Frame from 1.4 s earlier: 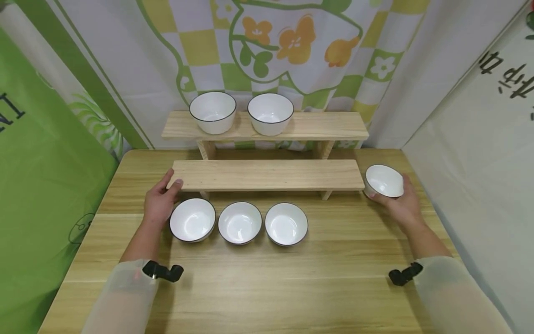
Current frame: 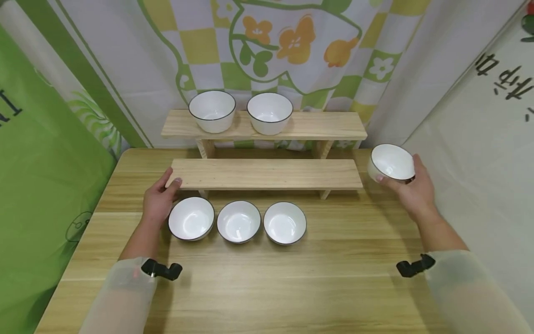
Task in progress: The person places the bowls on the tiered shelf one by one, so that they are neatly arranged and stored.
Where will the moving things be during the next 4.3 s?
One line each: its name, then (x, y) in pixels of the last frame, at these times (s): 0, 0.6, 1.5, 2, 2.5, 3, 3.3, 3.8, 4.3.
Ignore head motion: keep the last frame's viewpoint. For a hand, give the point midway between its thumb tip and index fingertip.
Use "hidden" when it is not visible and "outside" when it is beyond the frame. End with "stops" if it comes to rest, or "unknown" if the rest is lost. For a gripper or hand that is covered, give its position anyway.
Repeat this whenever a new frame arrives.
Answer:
white bowl with dark rim: (392, 164) (385, 153) (388, 139) (374, 132) (358, 124) (343, 119) (338, 118) (332, 115) (326, 112)
right hand: (400, 166) (395, 154) (399, 139) (385, 132) (367, 126) (345, 121) (344, 118) (335, 114) (331, 111)

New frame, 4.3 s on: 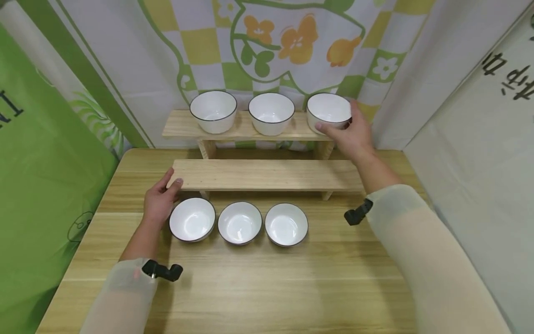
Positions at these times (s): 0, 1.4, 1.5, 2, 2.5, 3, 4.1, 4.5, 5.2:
left hand: (182, 173) (182, 174) (182, 174) (183, 174) (183, 174) (182, 174) (181, 202) (192, 217) (196, 219)
right hand: (333, 112) (357, 142) (356, 146) (356, 166) (354, 171) stops

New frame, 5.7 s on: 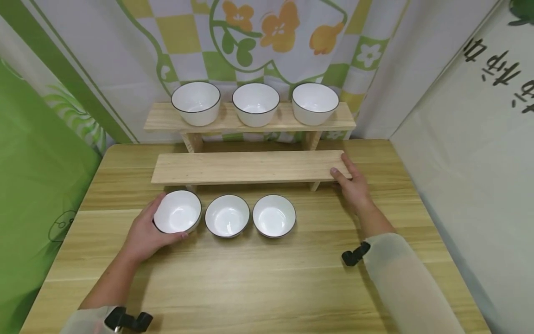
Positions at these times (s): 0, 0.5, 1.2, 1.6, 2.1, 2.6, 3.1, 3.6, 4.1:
white bowl with dark rim: (178, 212) (174, 203) (192, 188) (207, 182) (227, 178) (241, 174) (257, 170) (272, 168) (286, 163)
left hand: (180, 213) (178, 203) (195, 188) (209, 181) (232, 177) (243, 171) (259, 167) (274, 165) (287, 162)

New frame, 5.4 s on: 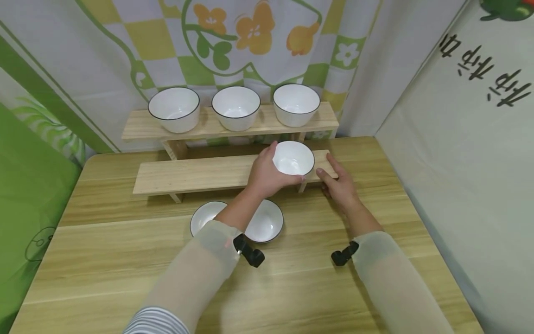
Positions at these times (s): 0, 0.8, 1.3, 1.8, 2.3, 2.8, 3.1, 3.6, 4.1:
left hand: (293, 157) (295, 155) (289, 154) (273, 163) (251, 173) (236, 183) (227, 194) (221, 209) (216, 220)

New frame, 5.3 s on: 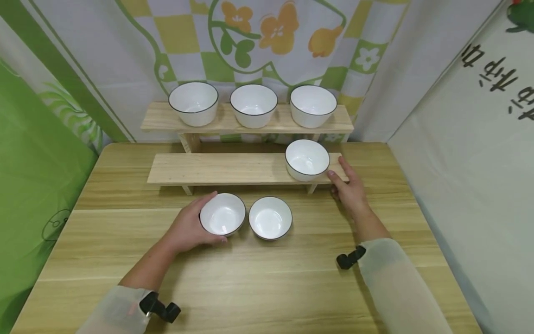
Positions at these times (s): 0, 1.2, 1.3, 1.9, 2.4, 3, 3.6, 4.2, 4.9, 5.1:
white bowl with dark rim: (223, 214) (230, 186) (233, 184) (241, 173) (249, 167) (256, 160) stops
left hand: (226, 215) (233, 186) (236, 183) (245, 172) (251, 165) (258, 158) (258, 158) (247, 166) (244, 185) (250, 195)

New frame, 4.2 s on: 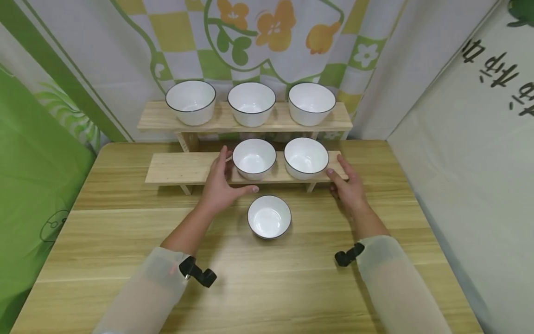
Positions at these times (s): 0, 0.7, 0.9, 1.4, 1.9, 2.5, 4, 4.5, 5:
white bowl with dark rim: (270, 217) (270, 217) (270, 217) (270, 217) (269, 218) (270, 217) (245, 207) (231, 203) (219, 197)
left hand: (245, 165) (243, 184) (248, 194) (262, 211) (270, 219) (271, 216) (248, 207) (234, 202) (222, 197)

